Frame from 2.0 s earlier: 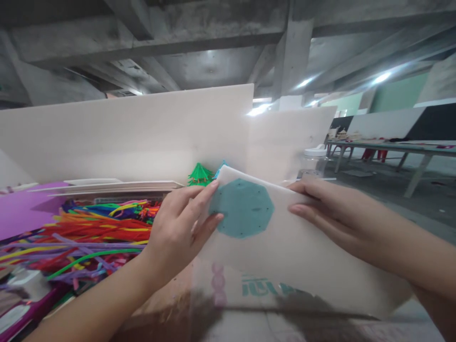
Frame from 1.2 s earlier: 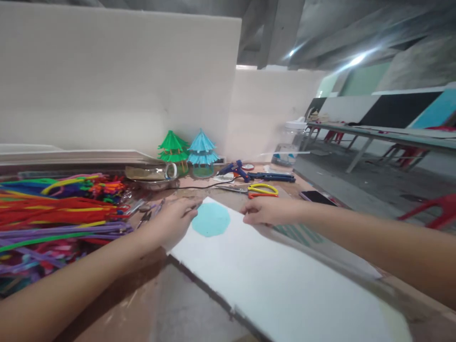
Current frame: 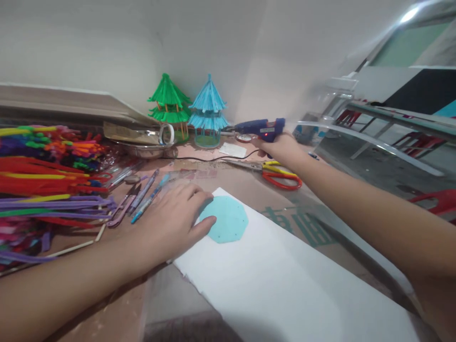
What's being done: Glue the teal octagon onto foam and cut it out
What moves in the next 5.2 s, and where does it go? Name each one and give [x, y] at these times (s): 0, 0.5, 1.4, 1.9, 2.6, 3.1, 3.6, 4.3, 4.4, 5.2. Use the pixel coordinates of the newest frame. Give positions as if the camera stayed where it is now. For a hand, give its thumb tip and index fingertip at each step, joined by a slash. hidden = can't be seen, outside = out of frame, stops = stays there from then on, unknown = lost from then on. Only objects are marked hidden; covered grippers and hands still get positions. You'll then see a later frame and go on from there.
blue hot glue gun: [262, 128] [271, 156] [261, 168] [256, 176] [248, 182] stops
left hand: [210, 217]/[211, 199] [213, 216]/[220, 200] [212, 216]/[220, 197] [213, 219]/[209, 204] [215, 222]/[203, 213] stops
right hand: [251, 143]/[254, 148] [253, 171]/[253, 172] [247, 175]/[253, 190] [244, 183]/[257, 200] [237, 189]/[259, 206] [237, 191]/[262, 203] [236, 193]/[260, 204] [235, 193]/[248, 199] [235, 193]/[247, 200] [235, 194]/[242, 195]

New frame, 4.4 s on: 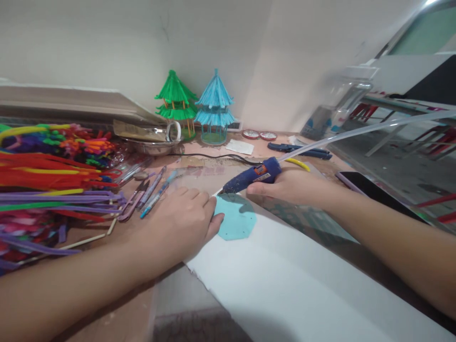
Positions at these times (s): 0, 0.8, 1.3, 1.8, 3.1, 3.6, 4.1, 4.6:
blue hot glue gun: [255, 175] [256, 174] [257, 174] [261, 173] [259, 133] stops
clear plastic set square: [205, 164] [205, 164] [205, 164] [205, 164] [205, 164] [205, 164] [205, 164] [228, 184]
left hand: [220, 215]/[211, 207] [219, 215]/[210, 209] [219, 215]/[210, 207] [219, 214]/[210, 208] [214, 211]/[207, 209] [170, 185]/[168, 194] [166, 171]/[170, 177] [212, 192]/[211, 186]
right hand: [243, 188]/[255, 196] [243, 189]/[250, 190] [243, 187]/[253, 187] [248, 185]/[259, 188] [270, 142]/[270, 140] [268, 163]/[267, 167] [238, 172]/[234, 170] [241, 183]/[235, 189]

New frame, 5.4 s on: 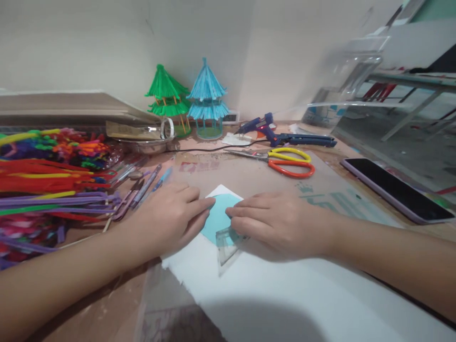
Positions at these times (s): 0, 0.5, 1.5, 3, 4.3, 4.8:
clear plastic set square: [229, 247] [230, 247] [227, 184] [224, 192] stops
left hand: [208, 210]/[211, 205] [206, 207]/[206, 198] [206, 210]/[203, 216] stops
right hand: [239, 234]/[240, 235] [237, 236]/[239, 237] [229, 185]/[228, 191] [227, 189]/[227, 197] [232, 187]/[232, 194] [232, 188]/[232, 196]

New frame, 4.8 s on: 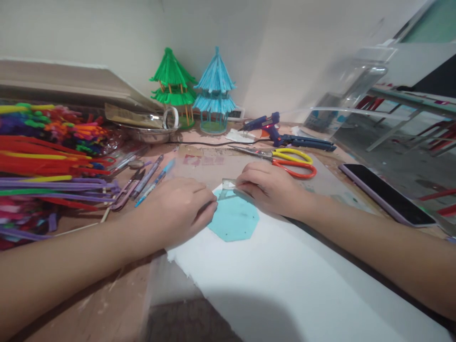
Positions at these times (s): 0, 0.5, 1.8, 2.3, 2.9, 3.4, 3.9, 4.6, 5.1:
clear plastic set square: [230, 189] [230, 187] [233, 181] [232, 184] [232, 185] [240, 168] [230, 186] [230, 185] [231, 178]
left hand: [214, 204]/[207, 210] [214, 203]/[206, 210] [215, 202]/[208, 208] [215, 202]/[207, 209] [215, 203]/[207, 209] [216, 202]/[209, 205] [215, 203]/[213, 198] stops
right hand: [240, 182]/[239, 191] [239, 182]/[239, 190] [241, 180]/[242, 187] [240, 181]/[241, 188] [240, 182]/[241, 189] [248, 172]/[246, 178] [239, 182]/[238, 189] [236, 184]/[236, 191] [236, 179]/[235, 185]

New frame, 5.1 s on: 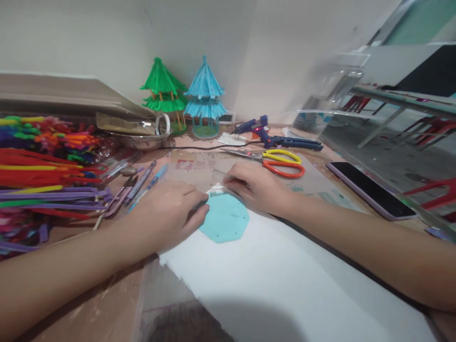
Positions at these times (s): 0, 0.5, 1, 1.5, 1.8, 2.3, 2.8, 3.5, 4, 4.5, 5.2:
clear plastic set square: [222, 181] [223, 177] [222, 178] [219, 190] [219, 186] [221, 194] [227, 224] [224, 194] [221, 192] [220, 187] [219, 194]
left hand: [207, 206]/[205, 205] [206, 206]/[203, 205] [204, 190]/[200, 177] [212, 197]/[202, 192] [204, 191]/[207, 191] [207, 192]/[209, 183] [217, 214]/[223, 214] [204, 193]/[205, 199] [194, 186]/[203, 192] [188, 179]/[184, 188] [189, 185]/[185, 196]
right hand: [226, 183]/[225, 189] [227, 181]/[226, 187] [229, 180]/[229, 184] [217, 197]/[224, 200] [219, 197]/[224, 197] [231, 191]/[224, 197] [231, 219]/[232, 224] [241, 188]/[227, 187] [240, 186]/[227, 185] [237, 177]/[235, 162] [228, 191]/[216, 201]

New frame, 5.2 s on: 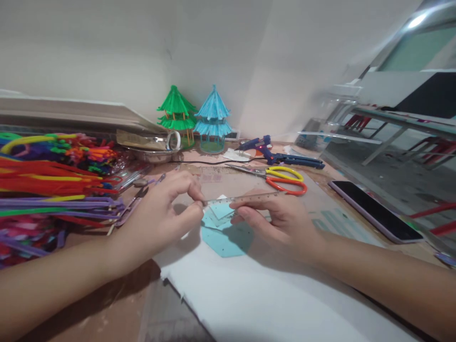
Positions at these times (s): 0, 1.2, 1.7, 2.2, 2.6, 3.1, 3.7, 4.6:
clear plastic set square: [228, 209] [230, 211] [230, 207] [228, 209] [225, 210] [232, 202] [224, 211] [242, 206]
left hand: [201, 200]/[197, 209] [209, 209]/[204, 213] [207, 203]/[212, 208] [206, 200]/[205, 208] [198, 196]/[196, 208] [208, 191]/[205, 199] [198, 204]/[198, 211] [219, 211]/[227, 215]
right hand: [237, 207]/[225, 216] [244, 209]/[235, 222] [244, 198]/[239, 218] [239, 203]/[238, 225] [237, 203]/[237, 231] [241, 197]/[241, 215] [236, 208]/[233, 230] [242, 211]/[229, 218]

